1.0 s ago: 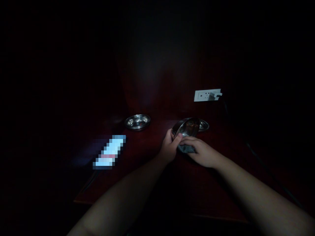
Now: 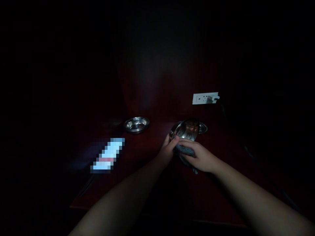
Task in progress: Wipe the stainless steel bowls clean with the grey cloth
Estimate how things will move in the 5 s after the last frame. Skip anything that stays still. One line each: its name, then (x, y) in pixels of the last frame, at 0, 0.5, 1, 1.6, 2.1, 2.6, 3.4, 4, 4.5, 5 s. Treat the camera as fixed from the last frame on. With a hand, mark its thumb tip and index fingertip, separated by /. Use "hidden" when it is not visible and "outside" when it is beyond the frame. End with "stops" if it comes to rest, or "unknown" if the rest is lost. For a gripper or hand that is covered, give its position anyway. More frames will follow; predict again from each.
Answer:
grey cloth: (186, 151) (182, 148) (185, 145) (191, 148) (182, 151) (182, 153) (183, 152) (183, 152) (186, 151) (187, 148)
left hand: (178, 136)/(179, 132) (170, 131)/(180, 131) (171, 131)/(181, 134) (175, 137)/(177, 133) (165, 130)/(179, 135) (163, 128)/(180, 135) unknown
right hand: (182, 154)/(172, 145) (188, 154)/(174, 145) (181, 151)/(175, 142) (185, 152)/(177, 146) (186, 159)/(172, 152) (182, 161)/(172, 150) (182, 159)/(172, 147) (181, 158)/(174, 146) (182, 155)/(172, 146) (182, 154)/(177, 147)

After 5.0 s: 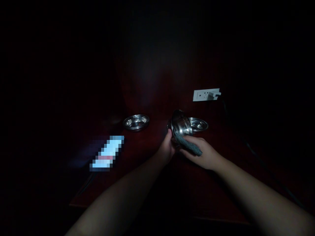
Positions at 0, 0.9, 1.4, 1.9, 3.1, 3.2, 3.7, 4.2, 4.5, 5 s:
grey cloth: (188, 145) (186, 145) (189, 142) (181, 146) (181, 147) (181, 147) (183, 146) stops
left hand: (170, 128)/(183, 128) (170, 127)/(183, 128) (174, 133)/(173, 125) (165, 128)/(180, 128) (165, 126)/(182, 129) (167, 126)/(182, 129) (173, 128)/(182, 131) (179, 137)/(177, 127) (178, 135)/(177, 128) (175, 132)/(176, 131)
right hand: (182, 151)/(177, 144) (185, 150)/(175, 142) (180, 148)/(175, 143) (182, 152)/(170, 143) (185, 154)/(171, 140) (188, 153)/(172, 140) (187, 151)/(173, 137) (189, 150)/(173, 137) (188, 151)/(172, 138) (191, 150)/(174, 140)

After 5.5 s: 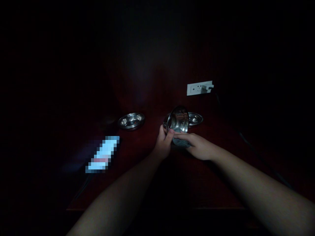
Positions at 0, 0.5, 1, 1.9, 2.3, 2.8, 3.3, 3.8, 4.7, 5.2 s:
left hand: (171, 129)/(172, 128) (173, 129)/(173, 128) (171, 129)/(174, 126) (164, 126)/(170, 124) (163, 126)/(171, 125) (163, 125)/(171, 125) (163, 125)/(171, 127) (165, 126)/(171, 126) (167, 126)/(171, 127) (172, 128)/(174, 127)
right hand: (185, 145)/(168, 136) (184, 145)/(169, 136) (184, 142)/(171, 135) (187, 147)/(172, 136) (187, 147)/(172, 138) (188, 148)/(171, 138) (185, 148)/(171, 139) (185, 147)/(170, 138) (183, 145)/(170, 139) (189, 144)/(173, 133)

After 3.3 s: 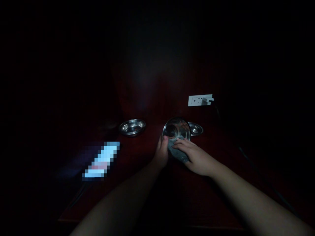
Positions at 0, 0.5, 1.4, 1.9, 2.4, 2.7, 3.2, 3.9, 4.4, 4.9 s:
left hand: (164, 135)/(171, 137) (166, 136)/(171, 136) (168, 136)/(172, 136) (173, 138)/(174, 136) (179, 142)/(175, 135) (175, 137)/(174, 135) (177, 139)/(175, 134) (170, 134)/(175, 134) (175, 137)/(176, 135) (175, 137)/(175, 134)
right hand: (185, 159)/(171, 149) (184, 159)/(170, 148) (183, 156)/(170, 149) (189, 155)/(174, 143) (185, 155)/(170, 145) (184, 155)/(169, 147) (187, 155)/(171, 144) (182, 156)/(169, 147) (187, 157)/(172, 145) (187, 154)/(175, 141)

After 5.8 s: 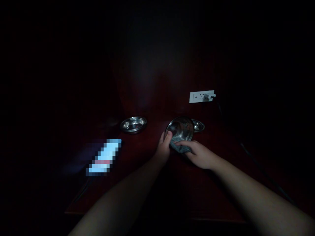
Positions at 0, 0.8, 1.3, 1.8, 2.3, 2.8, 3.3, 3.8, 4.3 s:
grey cloth: (180, 146) (179, 142) (182, 139) (184, 140) (182, 144) (183, 148) (182, 146) (184, 149) (180, 146)
left hand: (170, 130)/(172, 129) (169, 130)/(173, 130) (177, 134)/(178, 130) (178, 135)/(177, 130) (181, 138)/(176, 131) (177, 135)/(178, 131) (176, 134)/(176, 133) (178, 136)/(176, 135) (167, 132)/(173, 134)
right hand: (185, 152)/(172, 145) (188, 152)/(173, 141) (188, 149)/(174, 135) (190, 148)/(176, 134) (184, 151)/(171, 144) (182, 152)/(171, 141) (184, 151)/(171, 144) stops

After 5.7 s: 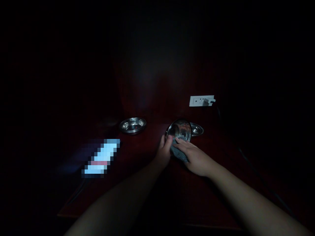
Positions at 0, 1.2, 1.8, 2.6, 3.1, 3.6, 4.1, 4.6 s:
deep stainless steel bowl: (179, 134) (181, 136) (179, 135) (178, 136) (178, 136) (179, 136) (178, 138) (183, 140)
grey cloth: (179, 150) (181, 148) (180, 152) (201, 128) (181, 143) (181, 150) (197, 131) (181, 146)
left hand: (171, 134)/(173, 136) (177, 138)/(177, 135) (175, 137)/(174, 136) (175, 135)/(173, 132) (171, 133)/(173, 131) (171, 134)/(172, 132) (170, 134)/(171, 131) (173, 135)/(177, 133)
right hand: (186, 160)/(173, 145) (186, 156)/(176, 141) (182, 159)/(170, 147) (197, 137)/(194, 126) (186, 152)/(176, 142) (179, 153)/(171, 147) (196, 136)/(194, 127) (190, 155)/(175, 136)

